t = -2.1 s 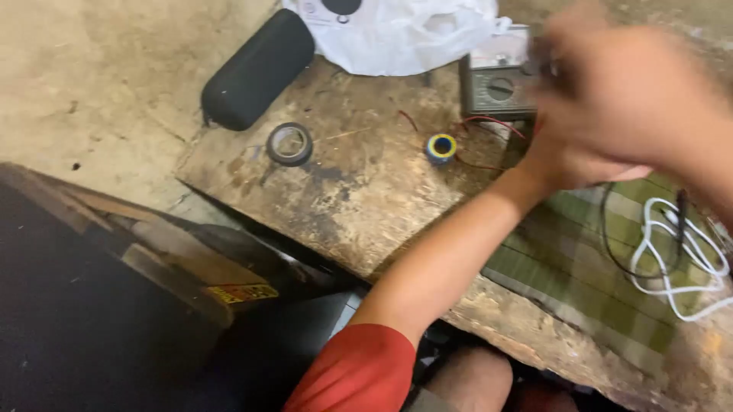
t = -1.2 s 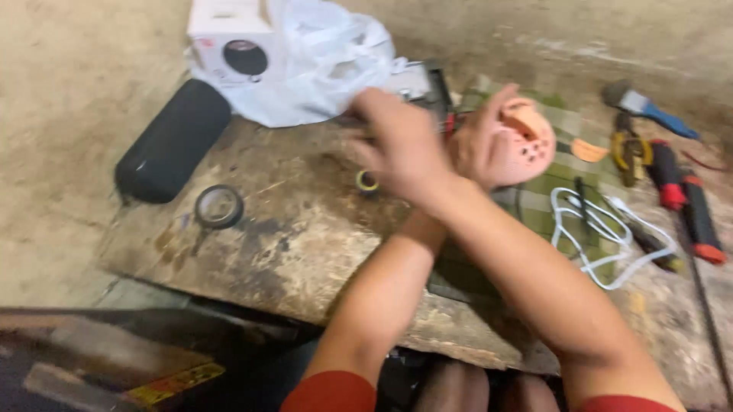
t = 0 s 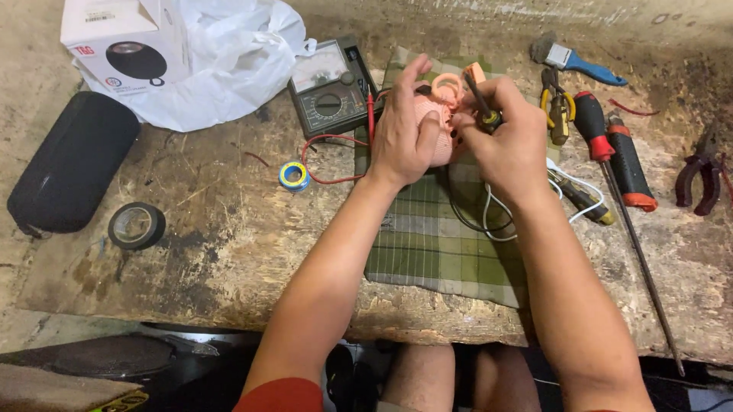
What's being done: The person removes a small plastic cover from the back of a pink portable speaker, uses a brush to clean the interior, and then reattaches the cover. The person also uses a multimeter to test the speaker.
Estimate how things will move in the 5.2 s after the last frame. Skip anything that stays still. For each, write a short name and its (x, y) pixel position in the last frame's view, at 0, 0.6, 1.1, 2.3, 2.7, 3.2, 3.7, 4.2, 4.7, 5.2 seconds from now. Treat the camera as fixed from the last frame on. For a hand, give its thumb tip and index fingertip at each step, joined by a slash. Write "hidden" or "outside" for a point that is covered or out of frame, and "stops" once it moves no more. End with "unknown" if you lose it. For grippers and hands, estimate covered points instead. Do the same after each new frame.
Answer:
yellow and black screwdriver: (487, 114) (488, 116) (482, 119) hidden hidden (568, 27) (554, 28) (541, 42) (556, 31) (566, 97)
left hand: (431, 115)/(423, 61) (441, 117)/(437, 63) (433, 109)/(418, 58) (421, 100)/(409, 57) (422, 101)/(410, 59) (425, 95)/(408, 55) (422, 98)/(403, 56) (419, 94)/(399, 53) (460, 122)/(403, 50) (473, 135)/(415, 51)
right hand: (463, 115)/(469, 108) (466, 118)/(467, 105) (453, 110)/(457, 106) (480, 130)/(456, 99) (494, 125)/(462, 98) (463, 97)/(473, 84) (455, 99)/(480, 97) (430, 86)/(453, 84) (458, 104)/(466, 84) (487, 108)/(501, 120)

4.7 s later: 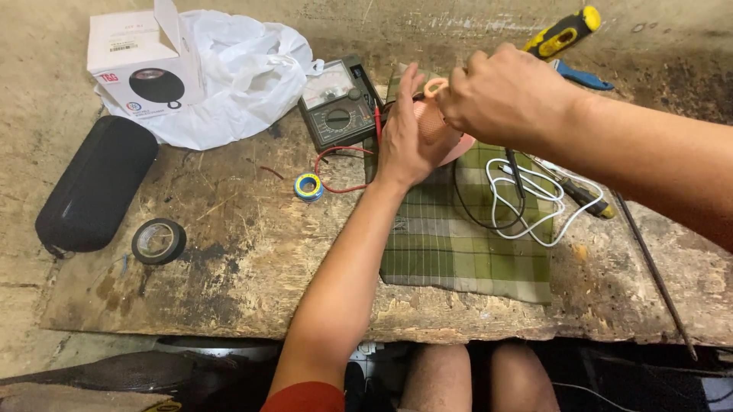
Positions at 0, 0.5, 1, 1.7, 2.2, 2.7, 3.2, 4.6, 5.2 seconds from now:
pink round portable speaker: (441, 129) (448, 129) (451, 131) (454, 129) (460, 130) (455, 126) (452, 124) (445, 119) (446, 119)
small peach plastic cover: (513, 117) (513, 117) (513, 117) (513, 117) (513, 117) (513, 117) (514, 99) (466, 113) (470, 109)
yellow and black screwdriver: (547, 44) (562, 99) (575, 151) (605, 110) (613, 120) (619, 127) (573, 137) stops
left hand: (465, 128)/(409, 66) (478, 140)/(421, 66) (477, 140)/(432, 68) (485, 142)/(438, 68) (489, 142)/(446, 71) (459, 123)/(421, 64) (442, 105)/(430, 70) (437, 97)/(425, 70) (435, 95)/(424, 68)
right hand: (463, 112)/(469, 93) (490, 114)/(503, 124) (482, 136)/(497, 149) (503, 126)/(507, 130) (481, 128)/(504, 143) (534, 87)/(543, 107) (529, 95)/(527, 95) (475, 125)/(480, 114) (479, 122)/(484, 112)

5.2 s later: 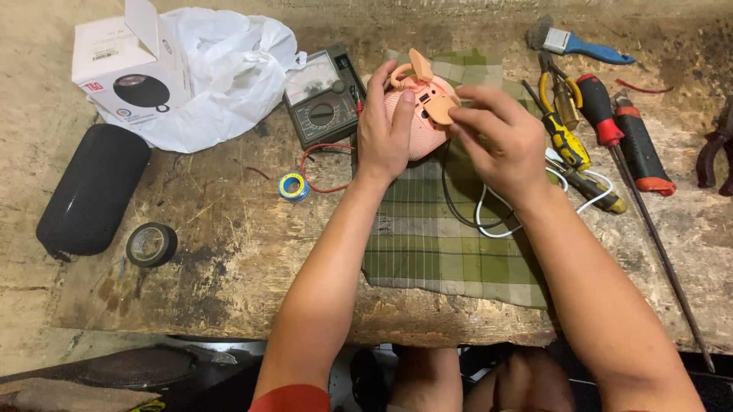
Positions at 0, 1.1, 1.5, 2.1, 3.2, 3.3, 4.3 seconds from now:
pink round portable speaker: (420, 118) (418, 112) (424, 120) (445, 96) (447, 102) stops
small peach plastic cover: (441, 109) (435, 119) (439, 125) (462, 124) (461, 134) (460, 136) hidden
left hand: (405, 93)/(395, 62) (432, 118)/(398, 57) (447, 141)/(389, 71) (466, 132)/(411, 51) (457, 134)/(408, 60) (441, 133)/(412, 64) (440, 133)/(399, 71)
right hand: (453, 122)/(456, 111) (436, 126)/(444, 124) (445, 104)/(446, 84) (492, 95)/(485, 64) (486, 119)/(488, 64) (490, 112)/(479, 65) (460, 138)/(490, 61)

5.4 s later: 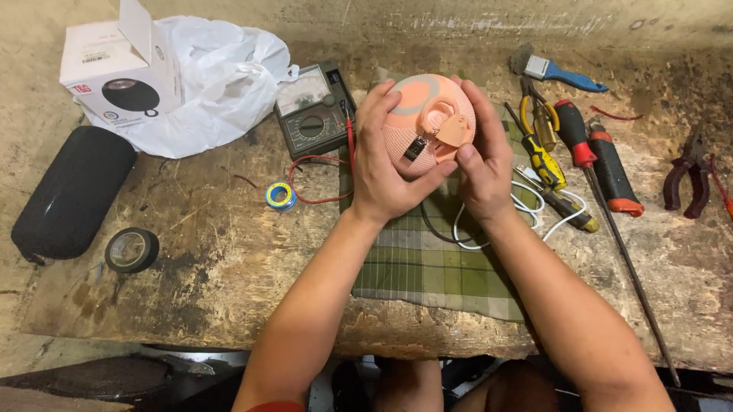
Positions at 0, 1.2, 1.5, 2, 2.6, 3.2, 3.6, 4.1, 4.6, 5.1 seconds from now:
pink round portable speaker: (428, 126) (427, 144) (422, 141) (420, 144) (421, 143) (418, 143) (418, 146) (422, 141) (432, 133) (429, 135)
small peach plastic cover: hidden (444, 160) (436, 156) (435, 161) (437, 159) (432, 162) (429, 164) (438, 172) stops
left hand: (456, 167)/(393, 95) (439, 153)/(406, 105) (433, 146)/(401, 103) (435, 153)/(403, 105) (434, 150)/(404, 104) (436, 150)/(403, 106) (431, 146)/(402, 109) (436, 159)/(405, 104) (447, 170)/(411, 95) (436, 151)/(408, 92)
right hand: (464, 147)/(470, 83) (488, 112)/(474, 104) (456, 128)/(448, 125) (450, 132)/(440, 134) (453, 137)/(445, 125) (445, 144)/(445, 125) (444, 149)/(444, 132) (450, 149)/(446, 103) (453, 153)/(456, 94) (454, 140)/(450, 91)

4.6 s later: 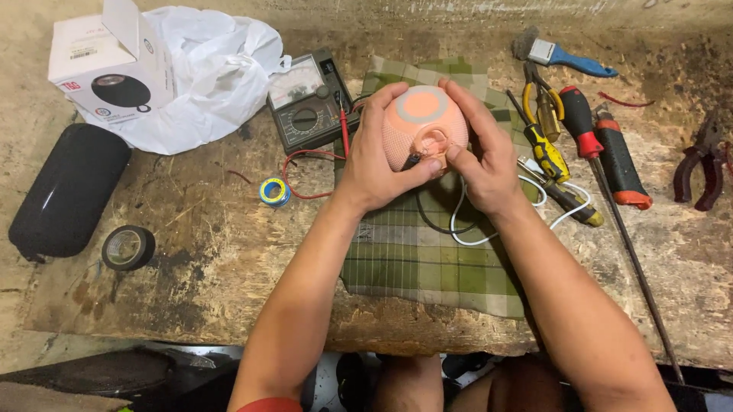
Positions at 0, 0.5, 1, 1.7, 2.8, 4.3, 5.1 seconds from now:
pink round portable speaker: (424, 128) (420, 130) (419, 134) (424, 136) (419, 126) (425, 114) (411, 109)
small peach plastic cover: (432, 167) (431, 165) (427, 159) (434, 156) (427, 142) hidden hidden
left hand: (440, 167)/(401, 87) (428, 148)/(398, 84) (431, 147)/(404, 91) (425, 142)/(409, 92) (409, 108)/(386, 90) (450, 157)/(385, 76) (438, 147)/(370, 69)
right hand: (446, 149)/(449, 85) (447, 135)/(442, 83) (441, 132)/(446, 84) (448, 123)/(445, 85) (455, 125)/(457, 82) (450, 130)/(467, 74) (442, 127)/(458, 74)

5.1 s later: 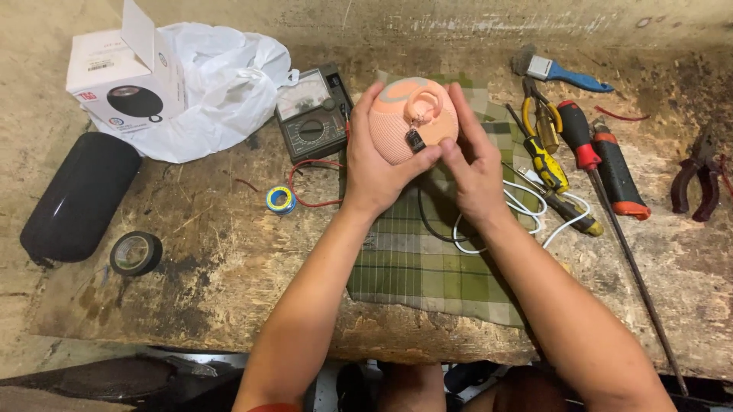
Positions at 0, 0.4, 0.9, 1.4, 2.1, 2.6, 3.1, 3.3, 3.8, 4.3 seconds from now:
pink round portable speaker: (413, 121) (414, 125) (414, 123) (413, 126) (416, 133) (398, 116) (405, 117) stops
small peach plastic cover: hidden (429, 139) (405, 116) hidden hidden (412, 117) (383, 99) (385, 101) (389, 106) (393, 110)
blue-handled brush: (560, 72) (560, 72) (560, 72) (560, 72) (550, 63) (505, 95) (566, 76) (486, 120) (468, 182) (522, 143)
left hand: (439, 157)/(375, 83) (428, 138)/(386, 90) (381, 104)/(392, 96) (360, 107)/(411, 109) (447, 173)/(403, 103) (425, 139)/(365, 96) (385, 98)/(376, 96) (374, 94)/(384, 102) (390, 96)/(381, 97) (405, 109)/(377, 94)
right hand: (443, 139)/(458, 89) (446, 128)/(455, 88) (515, 98)/(519, 78) (531, 122)/(528, 119) (569, 76)/(571, 67) (530, 108)/(535, 93) (619, 124)/(595, 98) (512, 184)/(507, 126) (465, 163)/(456, 161) (509, 148)/(498, 132)

